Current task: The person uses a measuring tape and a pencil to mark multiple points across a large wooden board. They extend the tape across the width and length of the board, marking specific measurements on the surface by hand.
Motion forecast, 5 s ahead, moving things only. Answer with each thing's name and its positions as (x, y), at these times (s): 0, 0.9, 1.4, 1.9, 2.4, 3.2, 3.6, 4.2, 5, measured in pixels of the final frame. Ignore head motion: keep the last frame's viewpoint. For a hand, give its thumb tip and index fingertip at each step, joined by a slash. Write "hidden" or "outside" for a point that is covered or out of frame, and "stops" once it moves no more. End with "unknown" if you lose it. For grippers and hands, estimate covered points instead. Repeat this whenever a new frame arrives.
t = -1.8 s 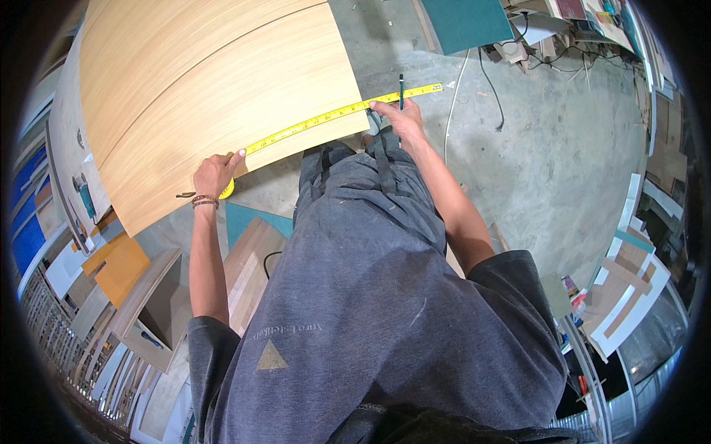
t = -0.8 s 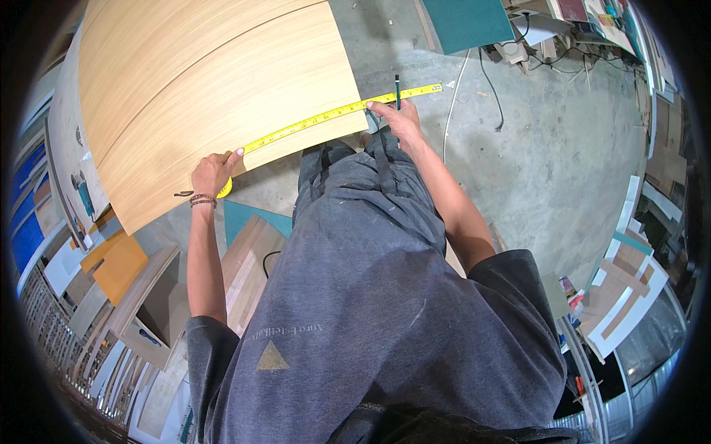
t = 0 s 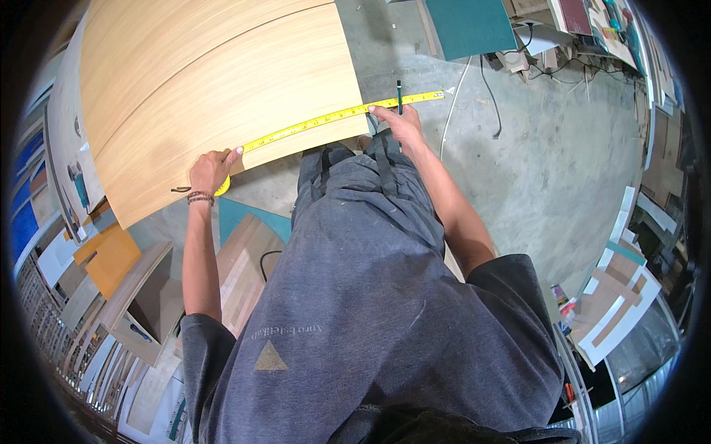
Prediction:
dark pencil: (400, 98) (401, 99) (400, 99) (399, 100) (405, 103) (421, 108) (422, 109) (427, 112) (403, 109)
right hand: (372, 110)/(377, 111) (371, 109)/(380, 114) (373, 110)/(380, 117) (373, 110)/(380, 118) (378, 116)/(382, 116) (398, 103)/(403, 110) (396, 106)/(399, 114) (403, 108)/(402, 111) (376, 112)/(373, 123)

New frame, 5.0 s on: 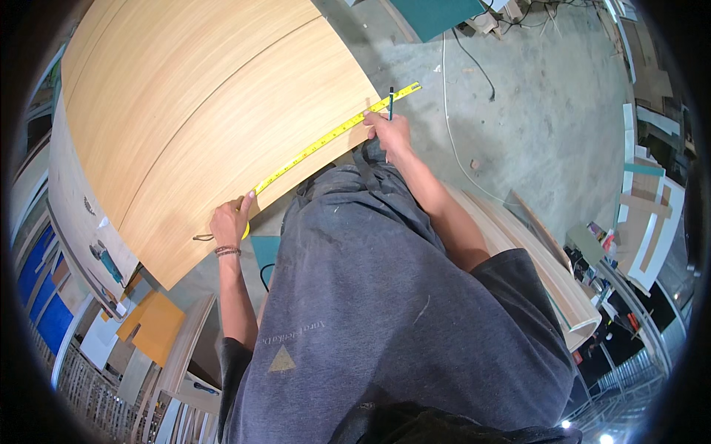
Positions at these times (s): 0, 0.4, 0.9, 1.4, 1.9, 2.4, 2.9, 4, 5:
yellow tape measure: (317, 144) (317, 146) (317, 146) (317, 145) (317, 146) (317, 146) (317, 147) (260, 181) (223, 203)
dark pencil: (391, 105) (393, 107) (393, 105) (393, 106) (394, 105) (396, 106) (395, 106) (417, 110) (435, 94)
left hand: (252, 195)/(241, 202) (253, 195)/(243, 203) (253, 194)/(243, 206) (253, 194)/(244, 206) (254, 194)/(244, 205) (254, 194)/(244, 206) (253, 194)/(244, 206) (206, 229)/(202, 240) (165, 260)/(163, 272)
right hand: (367, 117)/(367, 127) (370, 115)/(370, 122) (371, 117)/(372, 123) (372, 116)/(373, 121) (372, 114)/(374, 119) (373, 115)/(375, 120) (372, 114)/(374, 121) (400, 92)/(404, 97) (421, 72)/(425, 80)

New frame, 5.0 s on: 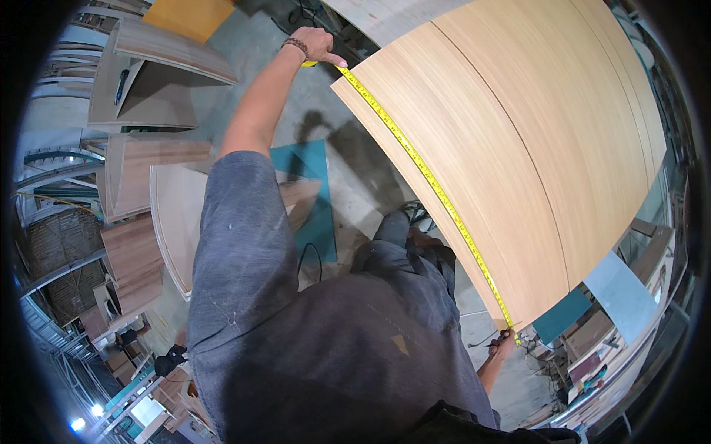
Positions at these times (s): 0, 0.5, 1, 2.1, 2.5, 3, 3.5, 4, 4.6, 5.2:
yellow tape measure: (428, 178) (422, 172) (405, 154) (387, 133) (386, 133) (389, 138) stops
left hand: (344, 68)/(318, 55) (343, 68)/(315, 58) (344, 72)/(316, 64) (307, 41)/(286, 34) stops

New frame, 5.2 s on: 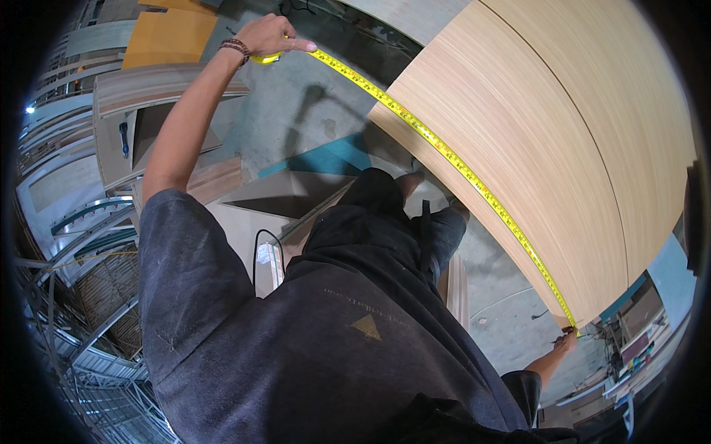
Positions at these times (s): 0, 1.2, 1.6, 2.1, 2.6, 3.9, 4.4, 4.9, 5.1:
yellow tape measure: (447, 151) (448, 153) (449, 154) (449, 154) (449, 154) (467, 170) (464, 179) (492, 218) (510, 230)
dark pencil: (563, 337) (562, 338) (562, 338) (562, 338) (562, 338) (563, 337) (564, 332) (566, 327) (564, 321)
left hand: (312, 53)/(275, 51) (313, 52)/(278, 50) (314, 52)/(279, 50) (313, 53)/(276, 51) (315, 54)/(283, 50) (360, 84)/(316, 72) (365, 88)/(319, 72) (334, 77)/(309, 63) (380, 107)/(360, 93)
right hand: (578, 325)/(571, 329) (577, 326)/(570, 329) (577, 326)/(570, 328) (578, 326)/(571, 328) (577, 326)/(571, 329) (578, 326)/(571, 329) (572, 325)/(567, 327) (561, 320)/(556, 321) (561, 316)/(556, 317)

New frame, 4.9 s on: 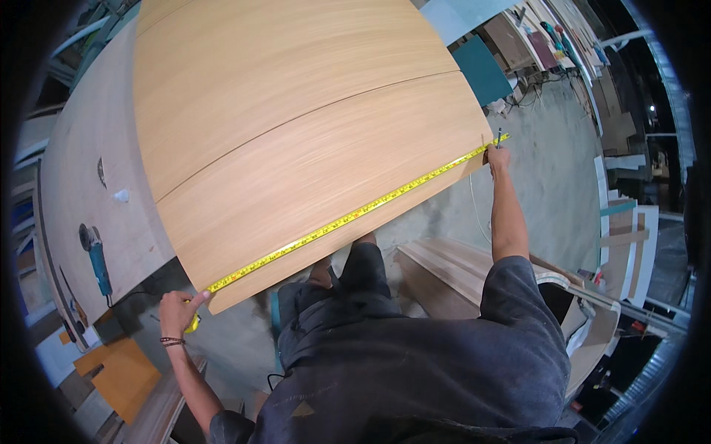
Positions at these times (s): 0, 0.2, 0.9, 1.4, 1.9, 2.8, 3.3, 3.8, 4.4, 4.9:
yellow tape measure: (350, 216) (365, 202) (374, 110) (359, 74) (372, 71) (380, 73) (381, 72) (380, 74) (380, 72) (364, 75)
dark pencil: (498, 140) (490, 142) (462, 81) (445, 52) (458, 56) (453, 59) stops
left hand: (207, 294)/(193, 303) (233, 278)/(222, 284) (282, 159)/(264, 175) (278, 105)/(260, 122) (275, 106)/(256, 124) (266, 108)/(248, 124) (268, 110)/(248, 125) (267, 110)/(249, 124) (270, 108)/(252, 122) (278, 102)/(258, 122)
right hand: (489, 146)/(491, 150) (484, 146)/(485, 151) (448, 84)/(447, 89) (432, 59)/(435, 64) (447, 57)/(447, 65) stops

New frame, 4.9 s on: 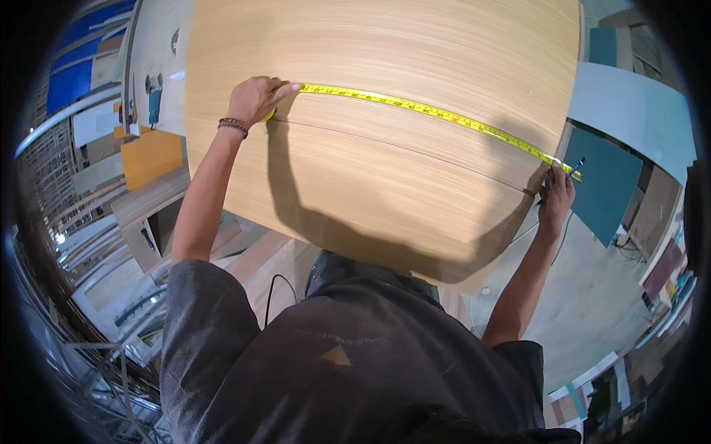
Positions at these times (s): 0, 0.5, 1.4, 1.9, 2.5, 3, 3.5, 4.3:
yellow tape measure: (422, 108) (421, 104) (446, 111) (455, 117) (452, 118) (434, 109) (428, 104) (403, 98)
dark pencil: (570, 173) (571, 176) (569, 172) (565, 172) (562, 171) (569, 172) (573, 173) (466, 89)
left hand: (299, 88)/(282, 91) (307, 83)/(289, 88) (301, 82)/(282, 83) (296, 79)/(275, 84) (292, 82)/(271, 88) (305, 82)/(284, 87) (311, 80)/(290, 80) (313, 79)/(280, 88)
right hand: (556, 165)/(553, 171) (559, 165)/(556, 176) (554, 160)/(551, 166) (549, 161)/(546, 167) (546, 159)/(543, 165) (554, 161)/(553, 169) (562, 162)/(555, 173) (435, 84)/(434, 78)

